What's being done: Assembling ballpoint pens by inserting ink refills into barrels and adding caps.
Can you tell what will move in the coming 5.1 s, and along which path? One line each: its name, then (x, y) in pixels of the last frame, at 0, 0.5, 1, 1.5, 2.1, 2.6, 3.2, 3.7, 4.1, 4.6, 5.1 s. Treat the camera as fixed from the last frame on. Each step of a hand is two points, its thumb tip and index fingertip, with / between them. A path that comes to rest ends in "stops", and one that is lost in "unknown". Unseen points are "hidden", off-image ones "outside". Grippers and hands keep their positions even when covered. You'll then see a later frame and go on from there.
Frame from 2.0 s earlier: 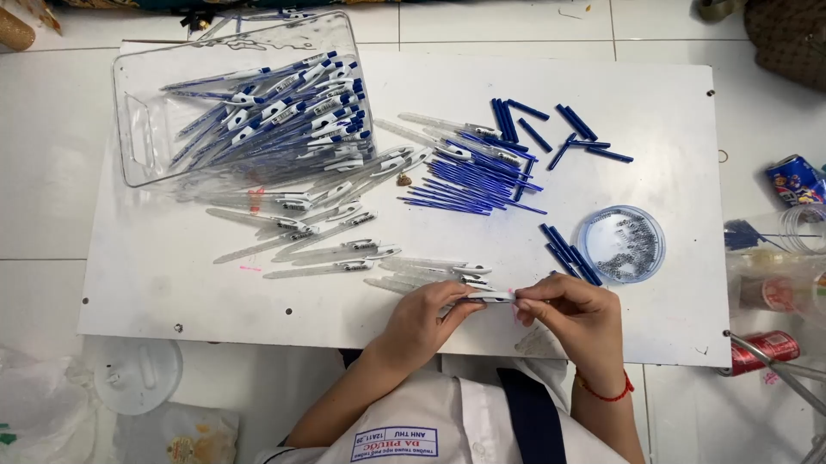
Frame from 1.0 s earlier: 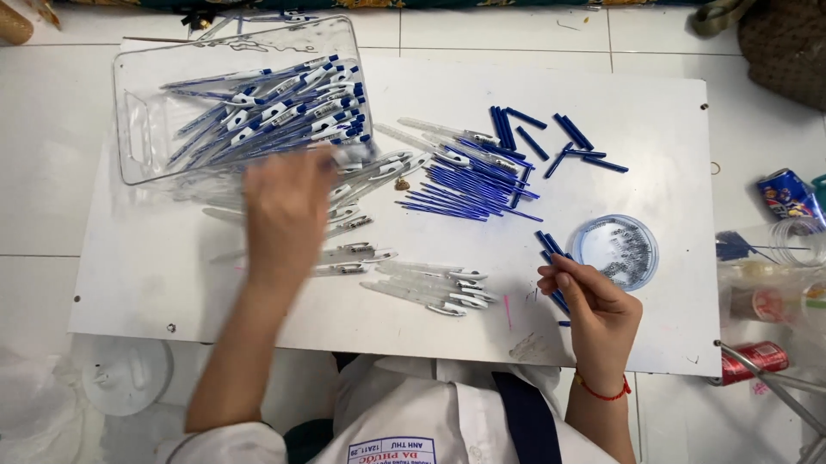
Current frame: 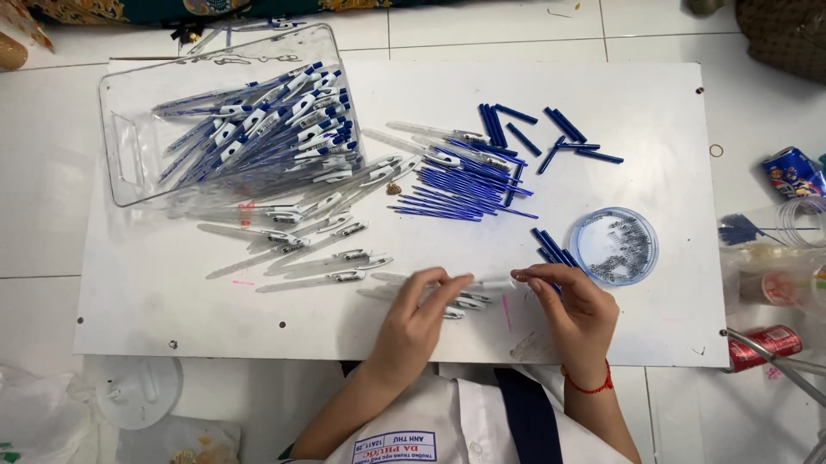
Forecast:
clear pen barrel with white clip: (467, 285) (472, 295) (470, 302) (474, 310) (461, 295) (462, 290) (458, 286) (455, 283) (469, 295) (465, 299) (467, 317)
thin blue ink refill: hidden hidden hidden hidden hidden (432, 230) (474, 238) (557, 292) (530, 303) hidden hidden
left hand: (450, 294)/(469, 274) (460, 300)/(479, 283) (464, 308)/(475, 293) (466, 314)/(478, 300) (447, 298)/(462, 285) (447, 292)/(461, 279) (441, 289)/(459, 276) (443, 291)/(450, 273) (456, 302)/(470, 287) (458, 302)/(464, 287) (456, 309)/(479, 285)
right hand: (529, 277)/(527, 271) (532, 292)/(519, 286) (509, 341)/(493, 300) (519, 327)/(514, 312) (499, 256)/(494, 211) (487, 251)/(468, 233) (507, 260)/(506, 250) (636, 293)/(623, 293) (557, 309)/(551, 303) (553, 301)/(557, 292) (541, 312)/(540, 295)

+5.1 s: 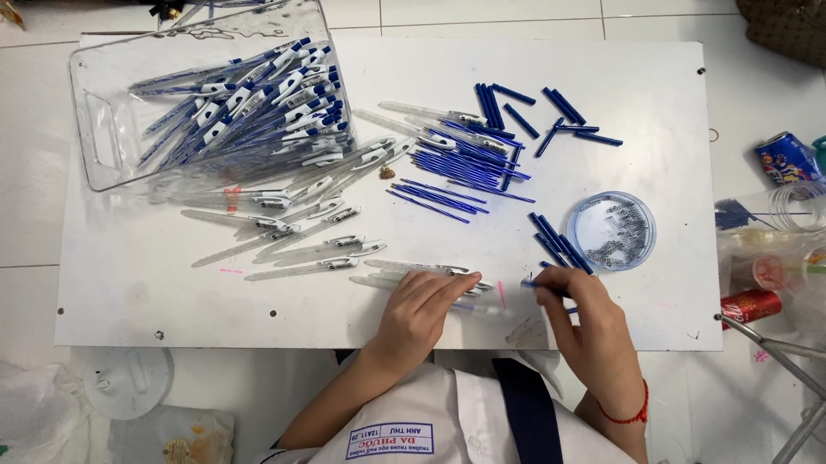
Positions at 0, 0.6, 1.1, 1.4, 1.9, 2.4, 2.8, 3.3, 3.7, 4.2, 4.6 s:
clear pen barrel with white clip: (462, 304) (455, 347) (474, 306) (485, 297) (479, 287) (479, 287) (479, 289) stops
dark blue pen cap tube: (545, 285) (504, 330) (515, 304) (540, 291) (544, 277) (546, 283) (544, 283) (532, 286) (533, 294) (533, 285) (529, 288)
left hand: (452, 295)/(475, 272) (442, 287)/(466, 256) (480, 302)/(482, 270) (483, 311)/(487, 289) (466, 293)/(474, 278) (465, 294)/(473, 279) (467, 294)/(475, 280) (466, 294)/(475, 280) (463, 296)/(473, 287) stops
right hand: (538, 298)/(538, 280) (492, 372)/(492, 340) (503, 328)/(507, 311) (518, 313)/(523, 292) (555, 291)/(549, 269) (562, 288)/(554, 281) (568, 280)/(555, 280) (541, 286)/(529, 284) (529, 294)/(507, 282) (543, 284)/(542, 279) (530, 293)/(532, 289)

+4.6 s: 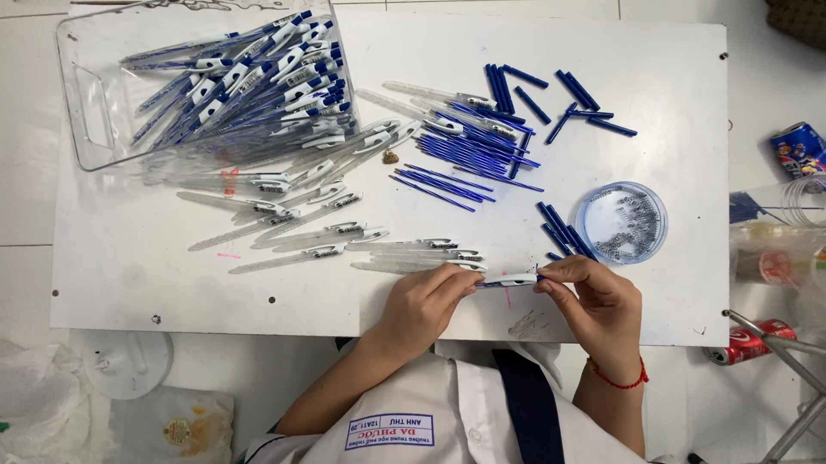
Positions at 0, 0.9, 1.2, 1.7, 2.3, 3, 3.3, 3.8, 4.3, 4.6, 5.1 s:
clear pen barrel with white clip: (485, 282) (398, 234) (221, 74) hidden hidden hidden hidden hidden hidden hidden hidden
left hand: (471, 283)/(481, 276) (398, 243)/(406, 235) (243, 84)/(241, 63) (416, 259)/(430, 234) (471, 285)/(473, 262) (470, 278)/(471, 258) (471, 278)/(482, 255) (472, 284)/(483, 259) (463, 279)/(472, 253) (459, 277)/(469, 254) (450, 275)/(459, 249)
right hand: (540, 282)/(542, 279) (579, 260)/(574, 235) (558, 264)/(559, 234) (610, 245)/(614, 229) (619, 240)/(630, 214) (602, 221)/(604, 213) (557, 261)/(563, 255) (532, 269)/(533, 266) (505, 265)/(496, 245) (492, 267)/(476, 241) (479, 241)/(466, 214)

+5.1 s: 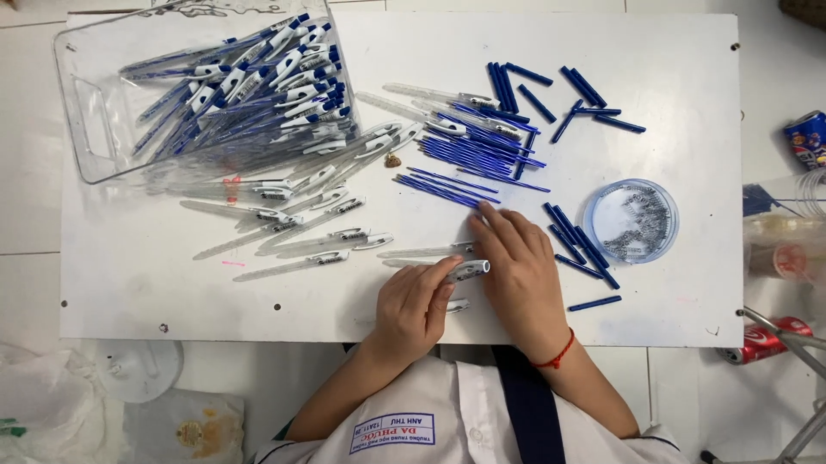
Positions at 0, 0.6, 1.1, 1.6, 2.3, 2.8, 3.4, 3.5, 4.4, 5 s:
thin blue ink refill: (438, 193) (455, 215) (475, 211) (497, 206) (591, 263) (580, 261) (515, 273) hidden hidden hidden
dark blue pen cap tube: hidden hidden hidden hidden hidden hidden hidden hidden (558, 245) (544, 257)
left hand: (453, 280)/(462, 253) (461, 278)/(467, 253) (458, 278)/(465, 254) (460, 278)/(468, 253) (459, 281)/(467, 257) (463, 287)/(474, 262) (464, 289)/(476, 264) (460, 287)/(471, 261) (464, 286)/(473, 260) (468, 285)/(477, 260)
right hand: (482, 243)/(469, 216) (492, 245)/(487, 236) (527, 240)/(527, 228) (501, 249)/(480, 230) (635, 266)/(641, 258) (614, 259)/(628, 248) (528, 269)/(539, 263) (499, 280)/(495, 272) (555, 246)/(559, 237) (549, 257)/(534, 252)

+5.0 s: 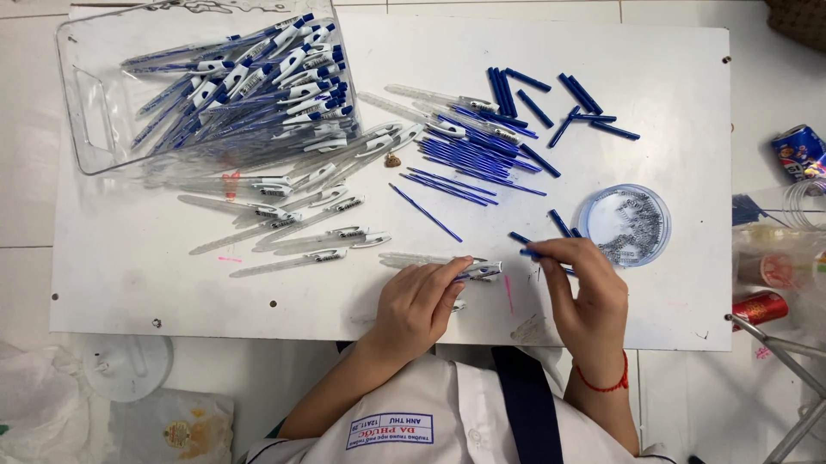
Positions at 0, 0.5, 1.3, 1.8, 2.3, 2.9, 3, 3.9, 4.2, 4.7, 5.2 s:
clear pen barrel with white clip: (462, 273) (469, 275) (473, 282) (477, 284) (440, 267) (249, 73) (234, 64) hidden hidden hidden hidden
clear pen barrel with white clip: hidden hidden hidden hidden hidden (424, 255) (424, 255) (448, 254) (450, 255) (453, 255) (455, 259)
dark blue pen cap tube: (539, 254) (530, 271) (532, 278) (528, 282) (484, 249) hidden hidden hidden hidden hidden hidden
left hand: (466, 282)/(474, 256) (472, 282)/(488, 260) (475, 283)/(486, 264) (478, 291)/(486, 264) (448, 266)/(442, 250) (260, 85)/(250, 61) (255, 85)/(244, 54) (444, 262)/(452, 242) (446, 263)/(455, 243) stops
right hand: (544, 254)/(529, 249) (537, 267)/(519, 259) (543, 286)/(549, 271) (526, 284)/(532, 282) (477, 313)/(474, 300) (463, 285)/(462, 265) (463, 283)/(463, 263) (639, 241)/(640, 215) (627, 238)/(609, 201) (635, 230)/(625, 203) (622, 224)/(627, 202)

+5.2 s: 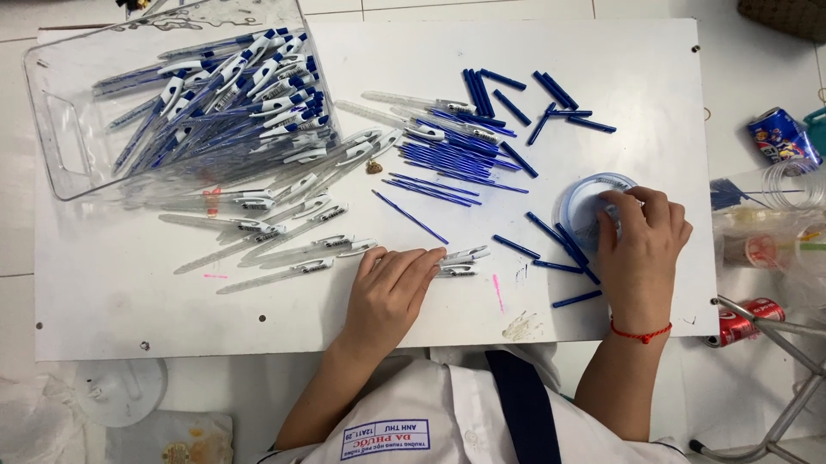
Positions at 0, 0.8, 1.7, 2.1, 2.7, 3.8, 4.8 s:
thin blue ink refill: hidden (428, 195) (428, 195) (428, 195) (428, 195) (489, 224) (521, 263)
small metal spring: hidden (605, 216) (497, 258) (500, 260) hidden hidden hidden
right hand: (600, 217)/(604, 194) (607, 217)/(621, 212) (507, 263)/(499, 261) (518, 254)/(510, 256) (490, 271)/(483, 233) (524, 237)/(520, 229) (572, 256)/(551, 267)

